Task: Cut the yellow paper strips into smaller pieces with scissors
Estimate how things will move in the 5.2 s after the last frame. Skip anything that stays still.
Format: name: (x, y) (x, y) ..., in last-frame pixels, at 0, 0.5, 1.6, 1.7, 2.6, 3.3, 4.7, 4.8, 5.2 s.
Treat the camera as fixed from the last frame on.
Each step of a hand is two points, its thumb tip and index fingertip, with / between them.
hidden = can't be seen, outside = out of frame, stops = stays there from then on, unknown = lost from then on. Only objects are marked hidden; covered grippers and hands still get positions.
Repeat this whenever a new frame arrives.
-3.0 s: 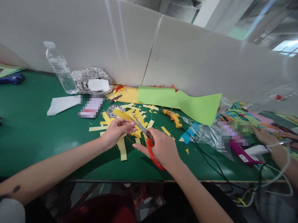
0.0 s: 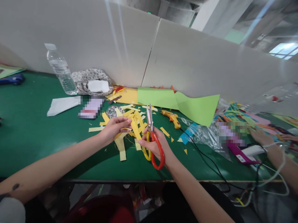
red and yellow handled scissors: (152, 136) (153, 135) (147, 140) (147, 140) (154, 136) (155, 134) (161, 130) (164, 130) (158, 132)
folded yellow paper strip: (136, 129) (136, 128) (128, 119) (128, 119) (132, 123) (137, 130) (135, 144) (135, 144) (139, 142)
left hand: (132, 120)/(132, 122) (131, 119)/(131, 120) (136, 129)/(135, 125) (135, 129)/(135, 124) (136, 131)/(131, 128) (134, 123)/(131, 124) (133, 138)/(140, 144) (135, 139)/(140, 146) (142, 141)/(141, 138)
right hand: (138, 141)/(144, 133) (139, 139)/(145, 132) (133, 146)/(145, 135) (133, 146)/(145, 136) (139, 138)/(146, 135) (141, 138)/(147, 132) (147, 129)/(154, 126) (149, 129)/(157, 125) (143, 134)/(151, 128)

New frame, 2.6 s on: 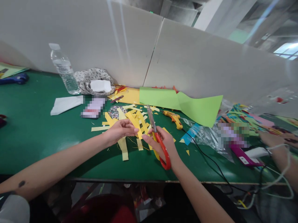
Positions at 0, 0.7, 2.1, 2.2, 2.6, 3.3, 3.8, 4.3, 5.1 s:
red and yellow handled scissors: (156, 136) (157, 135) (164, 131) (167, 130) (161, 133) (157, 140) (159, 143) (159, 143) (165, 139)
folded yellow paper strip: (135, 123) (139, 131) (138, 144) (138, 144) (142, 142) (133, 142) (131, 142) (133, 143) (135, 143)
left hand: (139, 131)/(134, 128) (137, 124)/(134, 124) (136, 138)/(143, 145) (138, 140)/(143, 147) (145, 141)/(143, 138) (140, 129)/(140, 129) (137, 132)/(140, 131) (140, 134)/(142, 134) (141, 137)/(142, 136)
right hand: (142, 138)/(149, 135) (144, 138)/(149, 132) (150, 129)/(157, 127) (152, 130)/(160, 125) (146, 135)/(154, 128) (153, 143)/(155, 136) (157, 145)/(159, 142) (156, 148)/(158, 140) (161, 140)/(166, 137)

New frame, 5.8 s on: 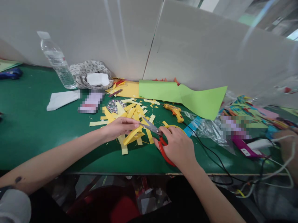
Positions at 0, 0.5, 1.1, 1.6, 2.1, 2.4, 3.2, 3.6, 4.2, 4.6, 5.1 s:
red and yellow handled scissors: (161, 135) (167, 132) (152, 132) (151, 133) (164, 124) (175, 116) (178, 120) (174, 121) (175, 128) stops
folded yellow paper strip: (132, 135) (132, 138) (129, 141) (129, 143) (133, 142) (129, 138) (135, 136) (136, 132) (115, 125) stops
bent yellow paper strip: (149, 133) (149, 133) (149, 133) (149, 133) (149, 133) (149, 133) (149, 133) (149, 133) (149, 133) (149, 133) (144, 123)
left hand: (139, 126)/(141, 125) (142, 131)/(141, 132) (141, 135)/(140, 137) (141, 139)/(142, 139) (141, 136)/(141, 134) (140, 126)/(136, 128) (139, 126)/(137, 127) (141, 130)/(141, 125) (132, 113)/(131, 114) (121, 140)/(122, 134) (122, 97)/(127, 100)
right hand: (157, 138)/(160, 133) (157, 134)/(160, 130) (144, 138)/(145, 130) (146, 137)/(145, 132) (157, 128)/(156, 123) (172, 119)/(170, 113) (176, 122)/(175, 119) (167, 125)/(171, 120) (175, 133)/(179, 119) (149, 124)/(150, 125) (144, 125)/(140, 120)

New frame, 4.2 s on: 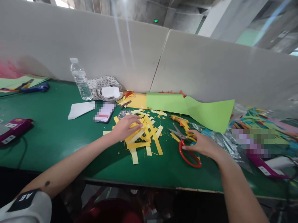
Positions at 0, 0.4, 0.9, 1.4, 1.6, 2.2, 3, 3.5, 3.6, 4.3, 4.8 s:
wide pale yellow paper strip: (134, 155) (134, 155) (134, 155) (134, 155) (134, 155) (134, 155) (137, 145) (176, 123) (179, 122) (165, 131) (152, 130)
long yellow paper strip: hidden hidden (137, 123) (142, 130) (142, 128) (134, 116) (134, 118) (138, 123) (137, 122) (143, 128) hidden
bent yellow paper strip: (156, 141) (156, 141) (152, 134) (171, 118) (166, 119) (154, 126) hidden hidden hidden hidden hidden
left hand: (142, 125)/(141, 125) (132, 150)/(132, 144) (135, 110)/(137, 113) (144, 125)/(147, 126) (142, 123)/(146, 121) (136, 114)/(134, 116) (135, 118)/(133, 118) (138, 119)/(135, 120) (139, 120)/(135, 120) (138, 127)/(138, 127) (155, 142)/(159, 143)
right hand: (183, 145)/(187, 131) (158, 136)/(158, 137) (153, 136)/(149, 131) (176, 120)/(179, 123) (173, 121)/(175, 120) (159, 131)/(160, 131) (141, 151)/(137, 142) (184, 122)/(183, 122) (186, 120)/(187, 120) (167, 134)/(171, 138) (155, 136)/(155, 136)

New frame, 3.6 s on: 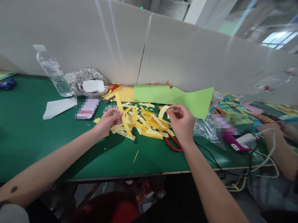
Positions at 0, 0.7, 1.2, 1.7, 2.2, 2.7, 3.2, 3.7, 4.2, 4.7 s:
wide pale yellow paper strip: (163, 111) (150, 122) (136, 121) (129, 125) (125, 117) (139, 126) (138, 128) (141, 129) stops
long yellow paper strip: (122, 115) (130, 120) hidden hidden hidden hidden hidden hidden hidden hidden
left hand: (124, 113)/(119, 113) (124, 120)/(125, 120) (140, 133)/(145, 133) (129, 119)/(133, 118) (113, 106)/(125, 110) (137, 135)/(142, 126) (139, 137)/(144, 136) (140, 139)/(144, 139) stops
right hand: (170, 108)/(170, 108) (152, 124)/(156, 128) (139, 127)/(141, 127) (134, 138)/(134, 128) (137, 135)/(134, 128) (138, 129)/(136, 129) (141, 124)/(145, 119) (142, 124)/(146, 123) stops

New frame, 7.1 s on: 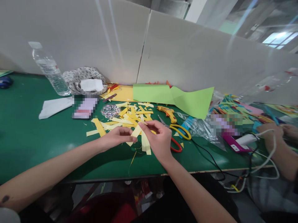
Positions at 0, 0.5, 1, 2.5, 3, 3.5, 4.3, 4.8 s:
red and yellow handled scissors: (171, 131) (171, 131) (171, 131) (171, 131) (169, 131) (169, 131) (141, 130) (137, 131)
wide pale yellow paper strip: (134, 134) (144, 127) (127, 143) (128, 129) (128, 130) (130, 128) (132, 131) (131, 127)
left hand: (138, 139)/(134, 141) (138, 145)/(138, 149) (134, 129)/(135, 134) (128, 119)/(126, 120) (128, 120)/(126, 118) (128, 119)/(127, 118) (128, 121)/(128, 122) (127, 120)/(127, 121)
right hand: (141, 123)/(143, 125) (153, 116)/(155, 118) (127, 156)/(124, 155) (133, 134)/(136, 139) (174, 140)/(175, 128) (178, 138)/(176, 128) (137, 133)/(147, 124) (134, 134)/(144, 124)

